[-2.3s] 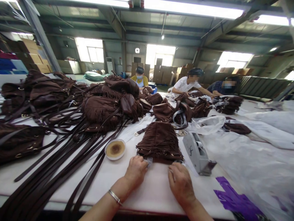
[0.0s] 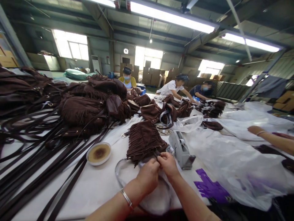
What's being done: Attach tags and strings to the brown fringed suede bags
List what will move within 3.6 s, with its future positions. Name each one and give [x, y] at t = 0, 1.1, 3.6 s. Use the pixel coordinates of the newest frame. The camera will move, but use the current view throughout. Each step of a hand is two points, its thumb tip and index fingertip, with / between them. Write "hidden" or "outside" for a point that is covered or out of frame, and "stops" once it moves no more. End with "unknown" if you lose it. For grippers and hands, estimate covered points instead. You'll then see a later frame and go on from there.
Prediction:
left hand: [158, 170]/[161, 170] [154, 162]/[153, 162] [151, 158]/[152, 162]
right hand: [157, 156]/[160, 156] [153, 157]/[144, 146] [147, 170]/[147, 175]

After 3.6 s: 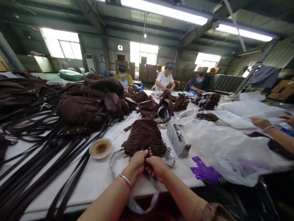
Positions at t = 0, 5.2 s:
left hand: [149, 149]/[151, 152] [154, 154]/[153, 153]
right hand: [146, 160]/[147, 164] [159, 152]/[157, 151]

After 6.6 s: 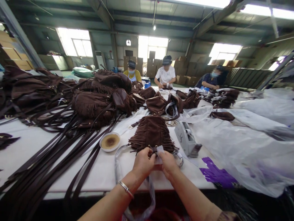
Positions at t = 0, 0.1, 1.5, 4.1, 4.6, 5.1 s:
small white wrapping paper: [159, 153] [158, 153] [156, 151] [151, 153] [151, 154] [150, 150]
left hand: [154, 155]/[154, 155] [154, 159]/[156, 156] [155, 148]/[158, 154] [152, 149]/[154, 153] [152, 149]/[154, 155] [150, 151]/[154, 157]

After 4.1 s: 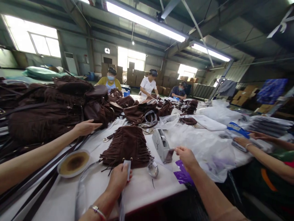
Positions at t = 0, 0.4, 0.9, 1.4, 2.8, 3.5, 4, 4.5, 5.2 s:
left hand: [129, 164]/[131, 168] [129, 164]/[131, 170] [126, 166]/[130, 172] [126, 169]/[124, 164] unknown

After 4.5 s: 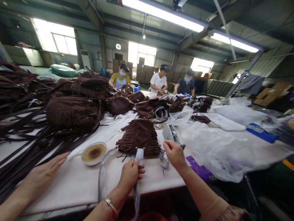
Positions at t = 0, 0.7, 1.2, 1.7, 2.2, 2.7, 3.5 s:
left hand: [140, 158]/[142, 164] [141, 158]/[141, 163] [140, 159]/[142, 166] [138, 162]/[141, 166] [138, 162]/[141, 168] [139, 158]/[140, 163] [131, 178]/[133, 179]
right hand: [165, 144]/[164, 144] [184, 146]/[183, 149] [161, 159]/[162, 164] [138, 157]/[141, 162] [140, 160]/[143, 164] [140, 160]/[144, 163] [142, 148]/[140, 151]

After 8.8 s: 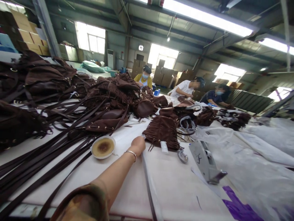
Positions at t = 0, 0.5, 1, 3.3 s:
brown fringed suede bag with wrapped strap: [162, 132] [164, 130] [167, 131] [172, 133]
left hand: [145, 145]/[143, 144] [145, 138]/[143, 138] [145, 139]/[144, 137] [148, 194]/[142, 198]

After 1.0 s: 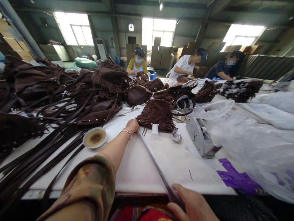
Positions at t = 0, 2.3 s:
left hand: [138, 126]/[137, 125] [137, 175]/[131, 179]

